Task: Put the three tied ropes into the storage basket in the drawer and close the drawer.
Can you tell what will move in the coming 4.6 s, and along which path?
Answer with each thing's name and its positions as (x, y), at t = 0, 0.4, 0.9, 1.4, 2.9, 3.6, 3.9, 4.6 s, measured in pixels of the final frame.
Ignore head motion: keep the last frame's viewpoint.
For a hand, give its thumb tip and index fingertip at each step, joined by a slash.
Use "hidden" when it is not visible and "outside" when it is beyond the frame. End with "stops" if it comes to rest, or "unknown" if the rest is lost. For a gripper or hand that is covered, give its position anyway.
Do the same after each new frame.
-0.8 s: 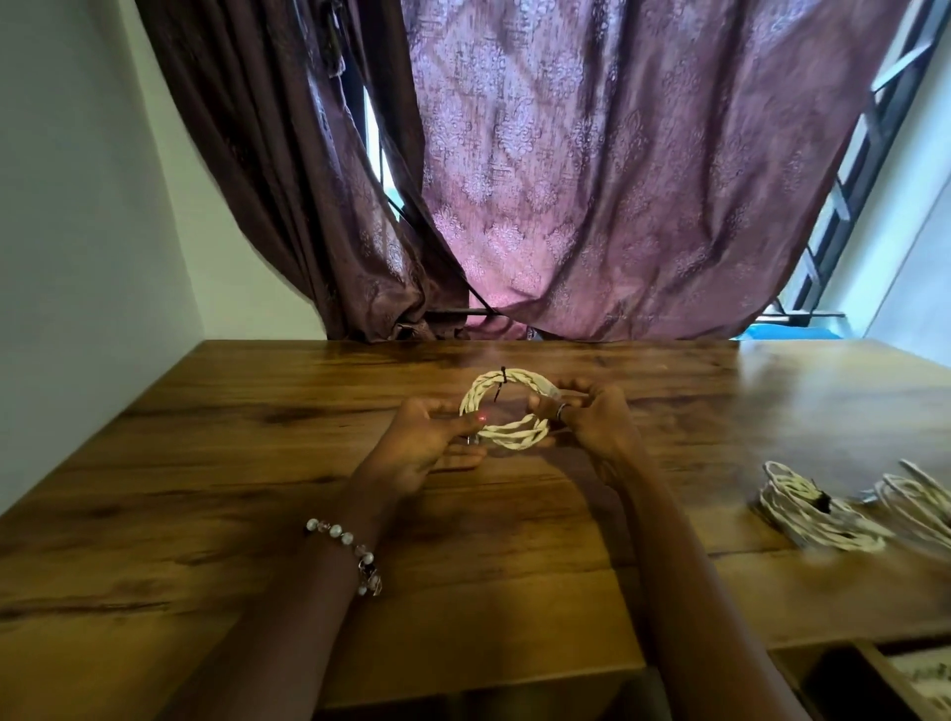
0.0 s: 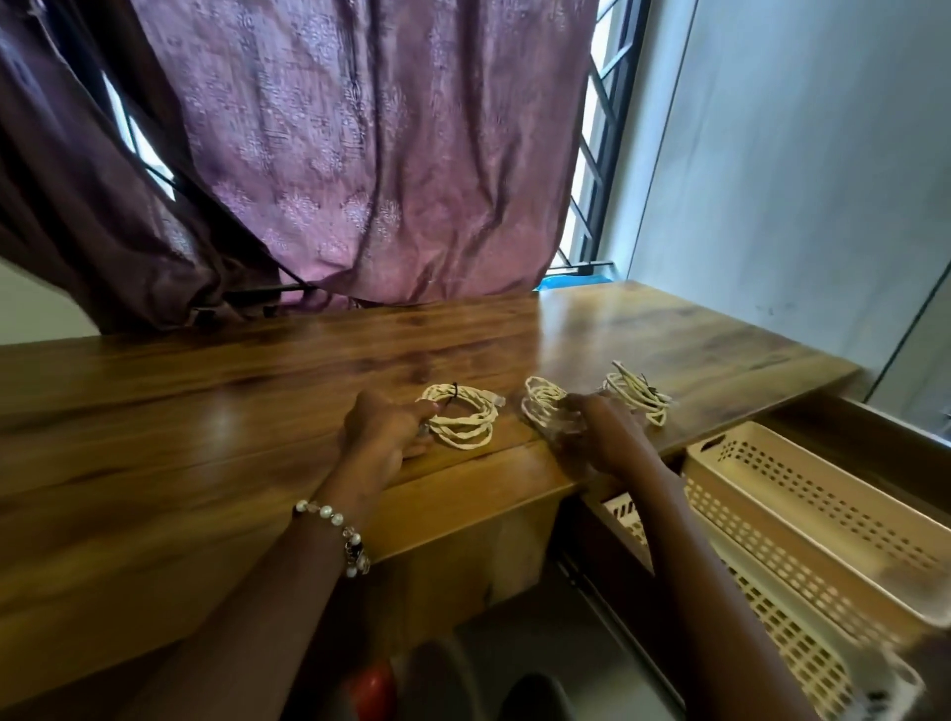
coiled white rope with black tie: (461, 413) (495, 379) (760, 419) (761, 499) hidden (796, 517) (796, 517) hidden
coiled white rope with black tie: (545, 404) (599, 393) (858, 490) (850, 556) hidden (879, 566) stops
coiled white rope with black tie: (636, 392) (636, 392) (636, 392) (636, 392) (725, 488) (727, 603) stops
wooden drawer: (773, 557) (773, 557) (773, 557) (773, 557) (773, 557) (773, 557) (785, 587) (730, 518)
left hand: (441, 403)/(424, 415) (480, 375)/(466, 383) (746, 415)/(719, 421) (735, 460)/(731, 465) (725, 457)/(701, 472) (727, 525)/(714, 516) (764, 518)/(762, 506) (686, 491)/(634, 436)
right hand: (560, 434)/(558, 404) (610, 431)/(619, 400) (863, 532)/(868, 502) (879, 575)/(870, 553) (770, 490)/(767, 486) (931, 583)/(938, 573) outside (817, 524)/(837, 536)

